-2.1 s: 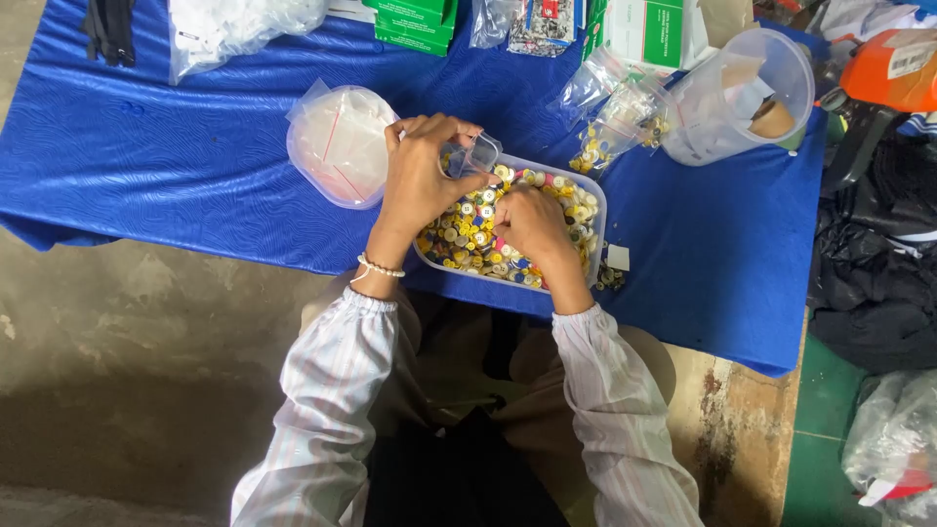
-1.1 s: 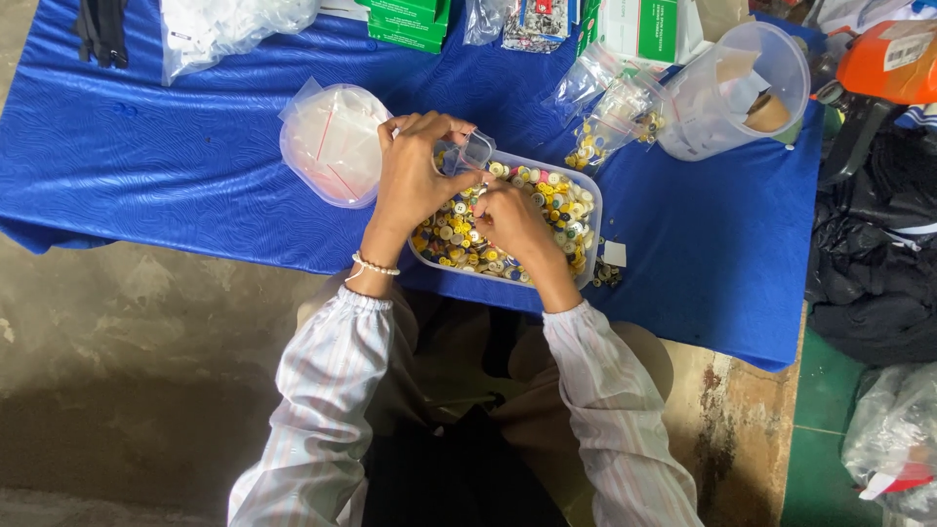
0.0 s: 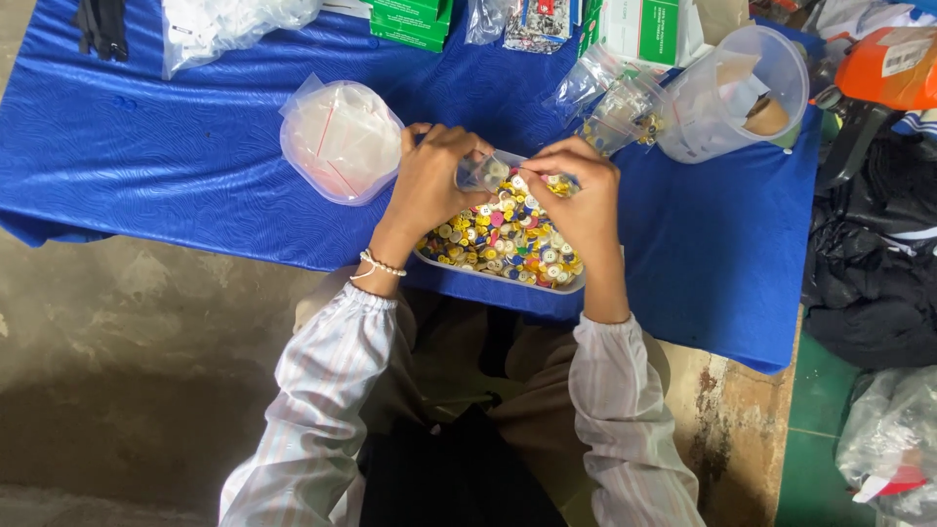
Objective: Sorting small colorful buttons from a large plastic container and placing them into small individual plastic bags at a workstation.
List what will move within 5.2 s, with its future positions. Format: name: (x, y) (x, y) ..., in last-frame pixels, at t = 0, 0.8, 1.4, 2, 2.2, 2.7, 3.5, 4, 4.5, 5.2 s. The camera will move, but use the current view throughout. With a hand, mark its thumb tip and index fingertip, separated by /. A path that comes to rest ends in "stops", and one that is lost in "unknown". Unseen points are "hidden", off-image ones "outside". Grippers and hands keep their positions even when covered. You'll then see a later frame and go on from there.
small clear zip bag of blue buttons: (485, 173) (452, 142) (453, 142) (458, 145) (458, 147) (457, 145) (456, 144) (455, 149) (471, 157) (466, 155)
left hand: (482, 201)/(487, 156) (474, 163)/(456, 118) (478, 164)/(458, 119) (479, 169)/(462, 124) (479, 171)/(463, 127) (476, 167)/(462, 124) (472, 168)/(461, 125) (471, 172)/(460, 128) (479, 181)/(474, 137) (476, 182)/(470, 136)
right hand: (522, 172)/(519, 163) (501, 224)/(489, 228) (502, 220)/(480, 228) (477, 190)/(478, 181) (474, 188)/(476, 181) (475, 191)/(477, 189) (464, 199)/(465, 198) (492, 182)/(487, 179) (503, 166)/(499, 158) (488, 209)/(485, 202)

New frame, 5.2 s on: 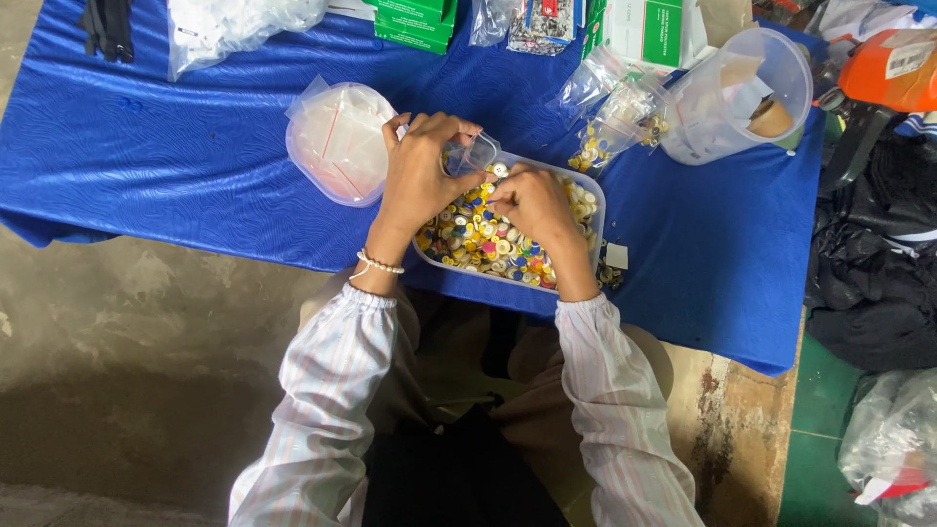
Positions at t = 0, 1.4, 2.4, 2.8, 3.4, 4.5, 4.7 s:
right hand: (492, 210)/(489, 203) (469, 211)/(468, 202) (508, 192)/(503, 184) (499, 162)/(504, 156) (468, 225)/(463, 224) (471, 219)/(465, 218) (514, 193)/(505, 186)

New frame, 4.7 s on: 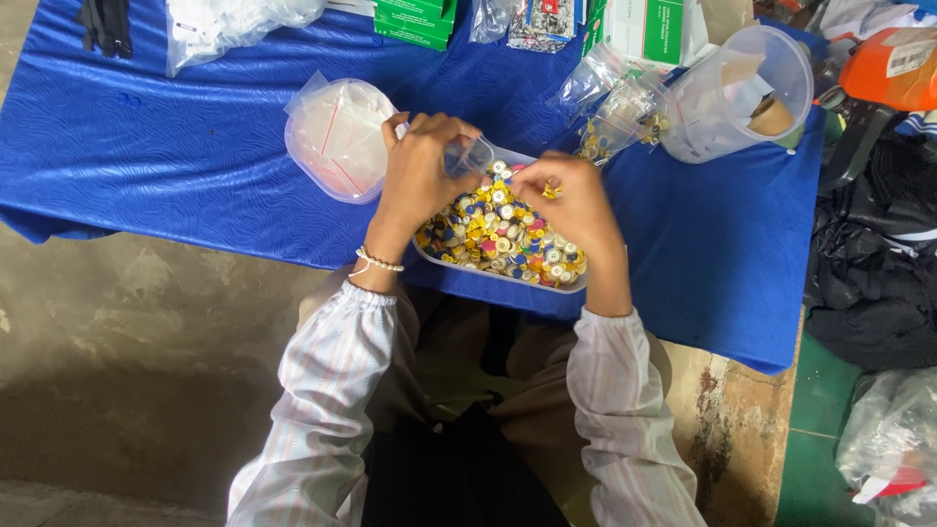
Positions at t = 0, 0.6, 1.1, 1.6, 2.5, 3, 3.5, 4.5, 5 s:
small clear zip bag of blue buttons: (470, 155) (459, 143) (463, 148) (462, 146) (482, 170) (462, 145) (465, 148) (467, 153) (491, 181)
left hand: (480, 182)/(476, 139) (475, 167)/(463, 123) (475, 172)/(467, 130) (474, 171)/(466, 130) (486, 195)/(490, 153) (476, 170)/(464, 127) (480, 170)/(468, 129) (482, 177)/(471, 134) (493, 210)/(499, 169)
right hand: (514, 190)/(505, 183) (506, 176)/(501, 174) (489, 186)/(490, 181) (477, 208)/(477, 204) (494, 171)/(490, 153) (466, 199)/(461, 186) (459, 202)/(460, 192) (512, 202)/(511, 195) (513, 190)/(512, 177)

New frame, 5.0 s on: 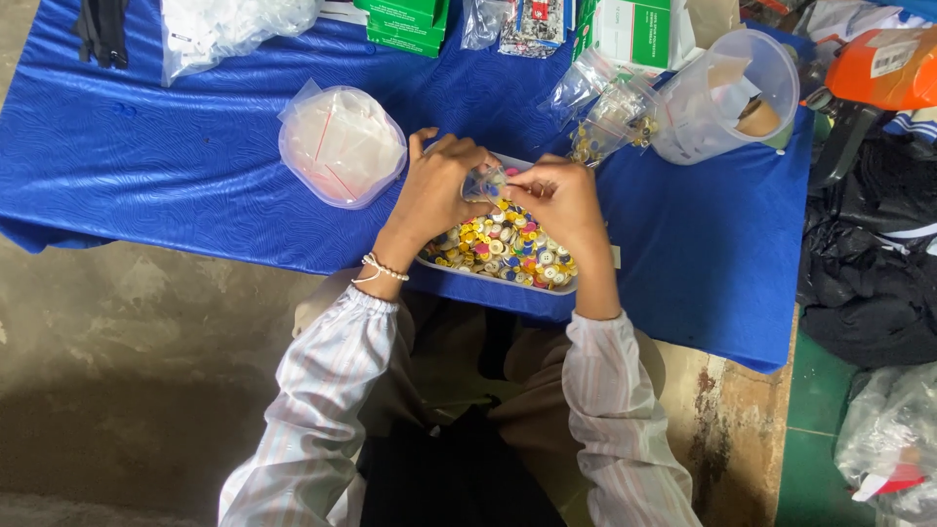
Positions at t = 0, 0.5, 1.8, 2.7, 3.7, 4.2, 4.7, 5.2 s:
small clear zip bag of blue buttons: (485, 183) (452, 146) (450, 138) (478, 170) (446, 142) (446, 137) (446, 139) (471, 172)
left hand: (487, 212)/(492, 171) (477, 167)/(456, 127) (478, 153)/(455, 120) (486, 197)/(484, 154) (462, 163)/(448, 120) (468, 156)/(449, 117) (470, 158)/(449, 118) (483, 193)/(481, 154)
right hand: (506, 191)/(504, 179) (488, 189)/(482, 185) (452, 182)/(457, 174) (503, 162)/(502, 147) (467, 183)/(461, 181) (446, 199)/(450, 198) (473, 203)/(472, 188) (490, 179)/(480, 164)

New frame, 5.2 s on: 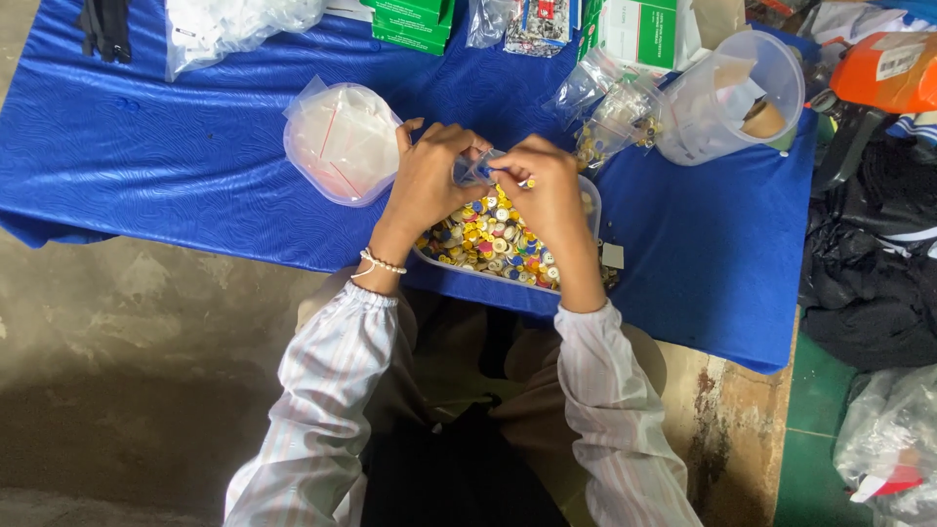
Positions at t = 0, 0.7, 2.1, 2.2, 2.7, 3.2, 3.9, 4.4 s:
small clear zip bag of blue buttons: (476, 170) (459, 147) (458, 145) (458, 145) (456, 147) (488, 170) (457, 139) (465, 148)
left hand: (487, 191)/(486, 152) (471, 173)/(463, 130) (477, 168)/(462, 126) (476, 167)/(461, 127) (471, 170)/(463, 129) (488, 195)/(490, 154) (478, 156)/(459, 118) (479, 167)/(468, 129)
right hand: (494, 177)/(485, 162) (476, 186)/(480, 189) (484, 194)/(480, 192) (480, 203)/(474, 202) (484, 204)/(483, 205) (511, 170)/(507, 161) (473, 194)/(466, 193) (508, 152)/(499, 148)

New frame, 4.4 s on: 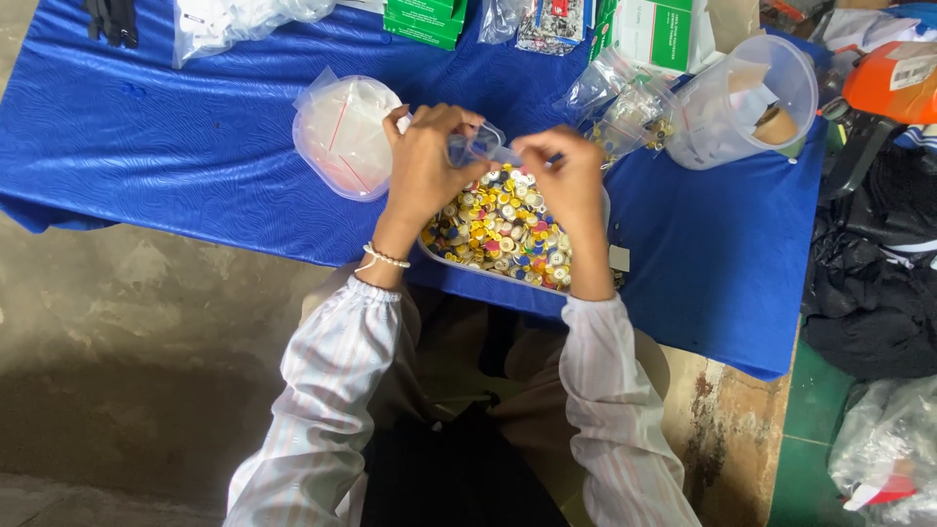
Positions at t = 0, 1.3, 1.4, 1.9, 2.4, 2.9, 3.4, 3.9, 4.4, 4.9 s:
small clear zip bag of blue buttons: (477, 145) (534, 181) (532, 180) (534, 162) (534, 167) (540, 157) (533, 168) (620, 106) stops
left hand: (491, 165)/(482, 126) (548, 190)/(557, 180) (550, 187)/(557, 178) (542, 177)/(540, 177) (529, 160)/(533, 155) (531, 163)/(538, 142) (530, 155)/(535, 140) (472, 108)/(465, 80) (455, 98)/(449, 77) (323, 104)/(314, 94)
right hand: (521, 150)/(511, 146) (544, 172)/(549, 153) (546, 162)/(553, 136) (555, 142)/(571, 119) (544, 165)/(547, 160) (549, 170)/(550, 166) (563, 152)/(557, 146) (602, 92)/(601, 72) (590, 110)/(601, 108) (602, 108)/(610, 99)

